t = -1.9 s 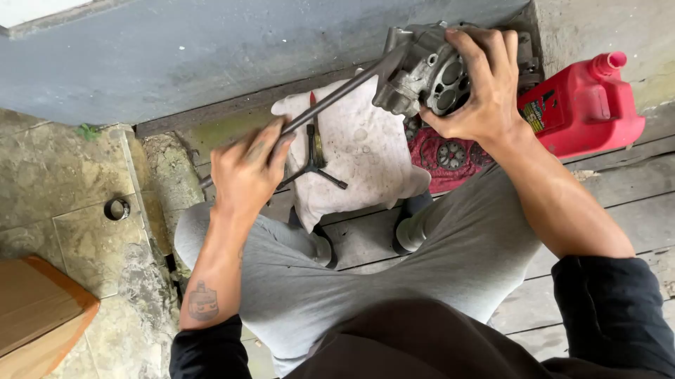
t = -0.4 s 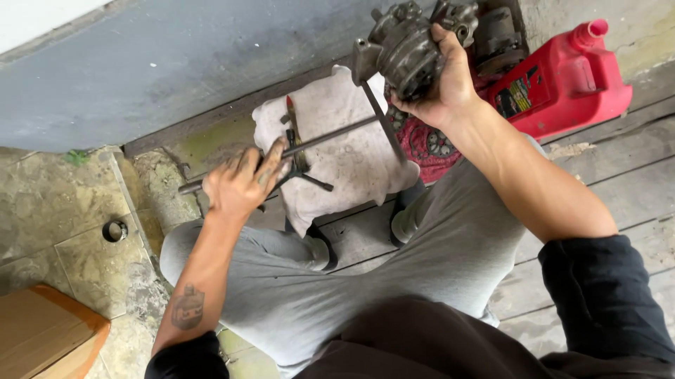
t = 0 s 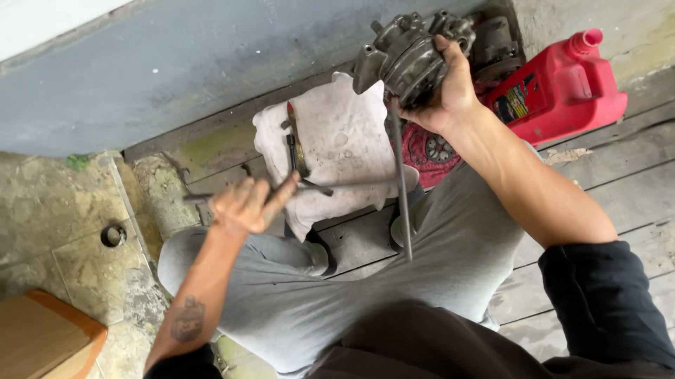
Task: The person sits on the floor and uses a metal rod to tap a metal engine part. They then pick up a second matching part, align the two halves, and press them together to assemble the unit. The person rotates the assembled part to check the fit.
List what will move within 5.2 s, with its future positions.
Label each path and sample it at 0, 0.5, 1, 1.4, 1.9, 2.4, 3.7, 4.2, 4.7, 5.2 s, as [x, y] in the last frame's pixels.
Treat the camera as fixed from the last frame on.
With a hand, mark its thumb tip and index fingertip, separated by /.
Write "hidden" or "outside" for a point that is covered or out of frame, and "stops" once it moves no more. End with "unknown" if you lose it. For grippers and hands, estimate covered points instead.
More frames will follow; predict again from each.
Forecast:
metal T-handle wrench: [322, 187] [307, 176] [309, 164] [311, 184] [246, 115] [235, 136] [156, 125] [159, 117] [167, 115] [132, 122]
engine part half with pistons and shaft: [411, 61] [407, 59] [405, 64] [403, 65] [388, 69] [367, 78] [382, 79] [395, 76] [373, 95] [382, 103]
left hand: [295, 182]/[292, 167] [281, 168]/[282, 157] [270, 157]/[284, 151] [272, 170]/[273, 169] [243, 159]/[257, 161] [230, 170]/[231, 164] [179, 162]/[192, 155] [183, 161]/[205, 156] [185, 151]/[210, 152] [136, 150]/[154, 157]
right hand: [441, 39]/[407, 51] [439, 40]/[402, 47] [434, 41]/[400, 51] [434, 46]/[404, 52] [412, 69]/[382, 68] [369, 107]/[395, 42] [379, 101]/[396, 41] [417, 82]/[406, 56] [407, 77]/[356, 76] [410, 81]/[355, 87]

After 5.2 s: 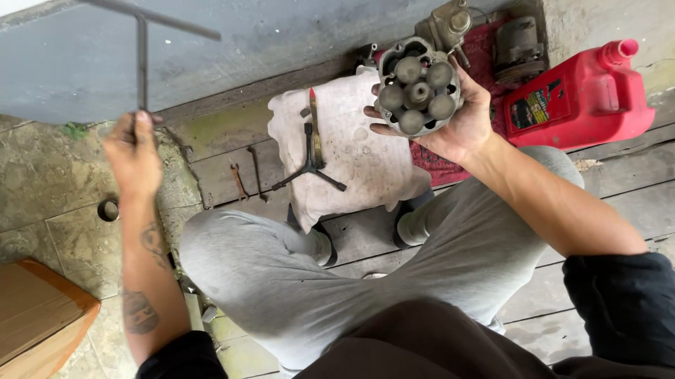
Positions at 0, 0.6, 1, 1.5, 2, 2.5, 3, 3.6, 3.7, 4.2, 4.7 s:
metal T-handle wrench: [142, 79] [243, 165] [257, 167] [265, 168] [268, 213] stops
engine part half with pistons and shaft: [420, 86] [431, 83] [421, 87] [410, 75] [408, 85] [370, 103] [379, 102] [385, 101] [382, 106] stops
left hand: [144, 110]/[162, 120] [254, 179]/[262, 190] [266, 168]/[268, 177] [260, 158]/[256, 158] [251, 100]/[230, 58] [353, 93]/[346, 61] [361, 117]/[353, 70] [360, 117]/[356, 66] [385, 120]/[369, 86] [364, 110]/[351, 106] [381, 108]/[360, 104]
right hand: [455, 65]/[391, 66] [458, 75]/[417, 63] [447, 81]/[411, 72] [439, 63]/[418, 71] [441, 68]/[405, 71] [418, 78]/[377, 86] [383, 142]/[384, 96] [375, 166]/[399, 84] [374, 172]/[394, 89] [376, 121]/[381, 93] [395, 100]/[391, 98]

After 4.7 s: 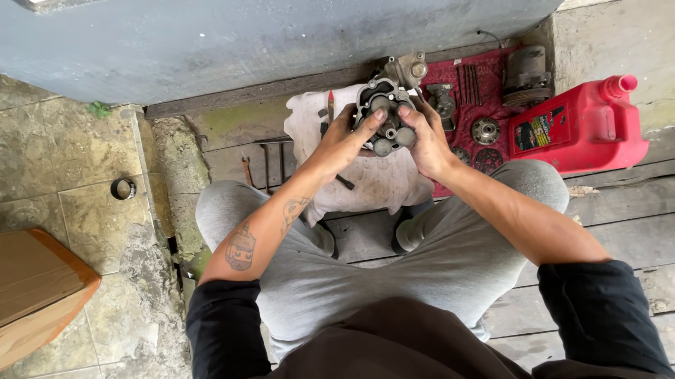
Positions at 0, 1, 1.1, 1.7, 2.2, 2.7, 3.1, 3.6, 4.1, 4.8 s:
engine part half with pistons and shaft: [386, 113] [393, 102] [392, 105] [369, 138] [370, 140] [375, 119] [384, 120] [379, 125] stops
left hand: [387, 108]/[368, 106] [366, 107]/[367, 95] [349, 98]/[365, 95] [346, 102]/[379, 83] [358, 120]/[382, 89] [339, 93]/[343, 79] [376, 101]/[369, 113] [375, 98]/[373, 132] [384, 113]/[367, 129] [376, 112]/[364, 118]
right hand: [401, 104]/[398, 103] [415, 95]/[401, 92] [406, 107]/[408, 90] [374, 175]/[401, 132] [375, 173]/[381, 133] [370, 152]/[391, 96] [399, 106]/[392, 112] [397, 107]/[379, 118] [389, 115]/[384, 119] [382, 120]/[378, 121]

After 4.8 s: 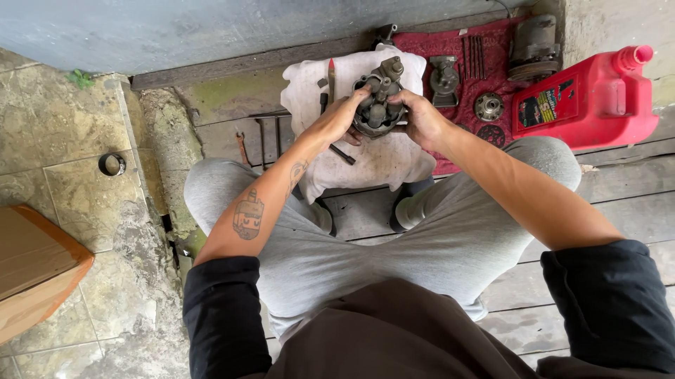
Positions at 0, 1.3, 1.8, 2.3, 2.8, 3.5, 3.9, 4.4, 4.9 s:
engine part half with pistons and shaft: [378, 101] [376, 98] [365, 100] [367, 98] [369, 104] [371, 111] [367, 105] [369, 102] [348, 85]
engine part half with open bores: [384, 36] [384, 36] [384, 36] [386, 39] [385, 39] [384, 50] [384, 46] [423, 10] [424, 39]
left hand: [377, 87]/[364, 93] [361, 90]/[358, 92] [346, 101]/[352, 92] [360, 90]/[341, 92] [358, 93]/[345, 98] [361, 103]/[354, 105] [362, 93]/[351, 97] [361, 91]/[344, 94] [325, 79]/[342, 79]
right hand: [383, 95]/[379, 96] [376, 105]/[391, 74] [412, 49]/[408, 51] [397, 24]/[413, 36] [388, 36]/[395, 26] [377, 60]/[382, 44] [382, 57]/[386, 38] [427, 23]/[419, 1] [454, 31]/outside

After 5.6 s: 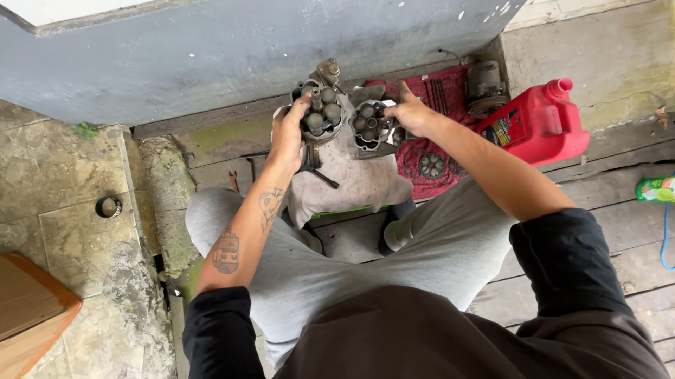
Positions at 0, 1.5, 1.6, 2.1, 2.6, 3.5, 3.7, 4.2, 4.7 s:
engine part half with pistons and shaft: [319, 108] [326, 123] [330, 120] [351, 121] [360, 115] [362, 104] [360, 101] [354, 106] [355, 106]
left hand: [314, 92]/[309, 102] [311, 122]/[323, 120] [324, 114]/[321, 114] [340, 113]/[333, 114] [329, 108]/[333, 107] [333, 111]/[337, 102] [329, 110]/[335, 97] [324, 111]/[335, 102] [323, 108]/[331, 103]
right hand: [385, 116]/[387, 83] [377, 104]/[374, 90] [361, 119]/[363, 103] [360, 112]/[362, 108] [374, 103]/[371, 105] [380, 101]/[371, 94] [378, 104]/[373, 90] [370, 112]/[372, 97] [376, 111]/[372, 91]

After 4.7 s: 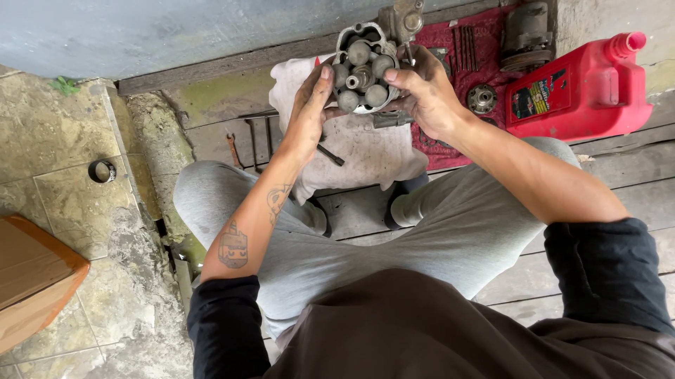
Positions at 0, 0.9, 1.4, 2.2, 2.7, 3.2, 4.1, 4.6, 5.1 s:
engine part half with pistons and shaft: [366, 68] [366, 71] [367, 73] [372, 77] [373, 77] [371, 75] [365, 80] [351, 72] [351, 75]
left hand: [325, 74]/[336, 62] [325, 82]/[337, 54] [322, 81]/[344, 54] [335, 89]/[341, 66] [335, 91]/[345, 69] [330, 90]/[340, 68] [323, 87]/[334, 64] [310, 87]/[318, 64] [309, 87]/[320, 63]
right hand: [391, 77]/[387, 48] [385, 91]/[395, 54] [379, 98]/[398, 55] [401, 86]/[384, 62] [409, 84]/[379, 76] [403, 80]/[381, 51] [400, 95]/[389, 57] [387, 80]/[380, 41] [383, 84]/[381, 60]

